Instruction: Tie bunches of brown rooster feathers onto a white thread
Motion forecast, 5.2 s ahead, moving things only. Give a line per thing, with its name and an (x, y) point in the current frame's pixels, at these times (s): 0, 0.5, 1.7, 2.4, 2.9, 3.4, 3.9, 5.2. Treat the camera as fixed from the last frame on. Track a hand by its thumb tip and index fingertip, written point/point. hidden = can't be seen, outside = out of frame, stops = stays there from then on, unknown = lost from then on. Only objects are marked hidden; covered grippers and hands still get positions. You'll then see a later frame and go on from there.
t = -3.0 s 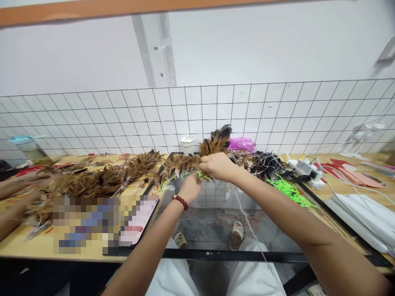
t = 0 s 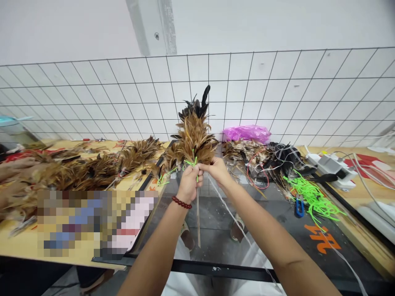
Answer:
brown and black feather duster on a stick: (195, 138) (210, 141) (210, 122) (182, 129) (177, 139) (185, 142) (193, 140) hidden
white thread: (225, 204) (253, 211) (226, 204) (227, 198) (200, 204) (207, 210) (207, 207) (237, 213)
small bunch of brown feathers: hidden hidden hidden (207, 150) (201, 149) (190, 155) (186, 158) hidden
left hand: (202, 163)/(198, 170) (206, 175)/(201, 179) (183, 159)/(178, 162) (184, 157)/(180, 164) (180, 166)/(182, 169) (184, 169)/(185, 174) (192, 169)/(195, 176) unknown
right hand: (198, 164)/(203, 164) (208, 169)/(207, 171) unknown

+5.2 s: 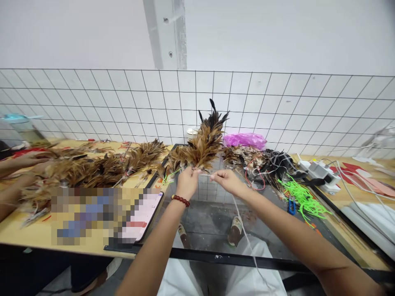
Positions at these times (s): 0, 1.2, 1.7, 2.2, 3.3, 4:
brown and black feather duster on a stick: hidden (223, 194) (175, 107) (175, 131) (175, 144) (186, 146)
white thread: (237, 207) (259, 210) (241, 191) (212, 207) (209, 199) (218, 210)
right hand: (209, 177)/(210, 183) (224, 169)/(223, 171) (242, 191)/(241, 194) (219, 164)/(218, 164) unknown

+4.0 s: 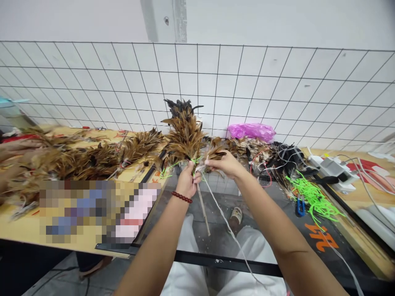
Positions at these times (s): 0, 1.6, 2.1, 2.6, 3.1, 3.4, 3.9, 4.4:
brown and black feather duster on a stick: (185, 137) (233, 178) (214, 125) (206, 131) (213, 141) (215, 142) (200, 141) (208, 150)
white thread: (219, 209) (248, 200) (265, 179) (227, 203) (227, 211) (230, 211) (244, 205) (243, 200)
small bunch of brown feathers: hidden hidden (218, 172) (219, 168) (211, 157) (211, 158) hidden hidden
left hand: (194, 160)/(196, 165) (209, 181)/(208, 178) (183, 164)/(174, 169) (204, 159)/(205, 165) (207, 169)/(203, 174) (211, 168)/(206, 176) (206, 168)/(199, 173) unknown
right hand: (205, 162)/(207, 160) (210, 160)/(211, 159) (252, 175)/(255, 173) (216, 170)/(212, 170) (215, 166)/(209, 168) (216, 166)/(212, 167) (214, 175)/(213, 181) (206, 161)/(204, 162)

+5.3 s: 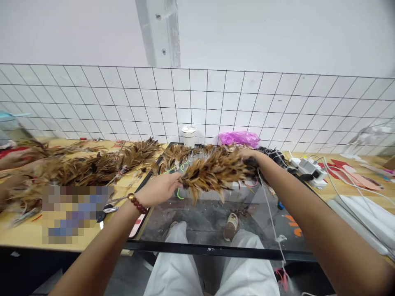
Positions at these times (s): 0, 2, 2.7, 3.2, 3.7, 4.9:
brown and black feather duster on a stick: (213, 170) (180, 139) (189, 140) (190, 139) (198, 143) (222, 164)
white thread: (265, 196) (206, 191) (213, 199) (211, 197) (232, 199) (271, 190)
left hand: (180, 183)/(179, 185) (185, 159)/(185, 167) (190, 160)/(190, 168) (196, 164)/(192, 168) (199, 166)/(196, 172) (193, 177)/(192, 173)
right hand: (231, 159)/(233, 163) (193, 159)/(194, 160) (188, 168)/(193, 169) (193, 164)/(196, 167) (204, 170)/(204, 174) (240, 149)/(242, 150)

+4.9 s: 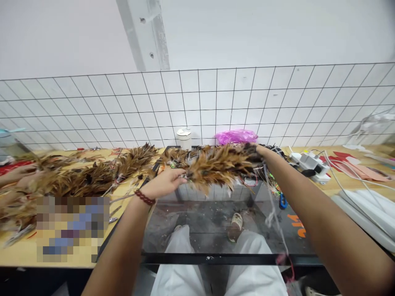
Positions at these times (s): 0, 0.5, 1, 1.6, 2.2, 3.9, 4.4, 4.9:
brown and black feather duster on a stick: (216, 166) (164, 124) (175, 140) (178, 145) (183, 145) (197, 119) (180, 131) (157, 131)
white thread: (270, 191) (224, 176) (208, 191) (206, 199) (208, 199) (213, 196) (226, 188) (196, 189)
small bunch of brown feathers: hidden hidden (193, 165) (194, 162) (194, 156) hidden hidden hidden
left hand: (187, 183)/(185, 179) (169, 151)/(165, 156) (181, 165)/(184, 166) (182, 165)/(185, 171) (190, 168)/(187, 174) (188, 154)/(182, 160) (182, 153)/(182, 158) (165, 156)/(170, 158)
right hand: (236, 148)/(238, 149) (256, 190)/(257, 194) (190, 172)/(192, 170) (186, 170)/(189, 169) (185, 166)/(190, 166) unknown

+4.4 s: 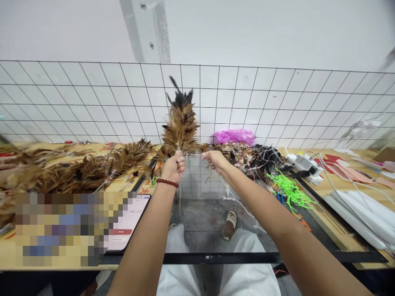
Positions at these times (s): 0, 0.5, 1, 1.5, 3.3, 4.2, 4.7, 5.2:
brown and black feather duster on a stick: (181, 127) (156, 127) (170, 133) (180, 132) (187, 130) (202, 165) (148, 110) (136, 129)
white thread: (225, 187) (195, 188) (201, 189) (201, 189) (223, 189) (244, 169) (198, 173) (175, 208)
small bunch of brown feathers: hidden (182, 157) (198, 156) (192, 153) hidden hidden hidden hidden
left hand: (182, 151)/(181, 156) (164, 153)/(168, 155) (176, 155)/(179, 159) (183, 155)/(182, 161) (184, 162)/(181, 164) (169, 183)/(175, 179) (145, 153)/(138, 168) (142, 164)/(145, 170)
right hand: (201, 154)/(203, 159) (179, 167)/(184, 168) (188, 161)/(190, 161) (184, 158)/(188, 154) (188, 159)/(187, 163) (220, 148)/(221, 150) (211, 177)/(213, 180) (179, 175)/(176, 176)

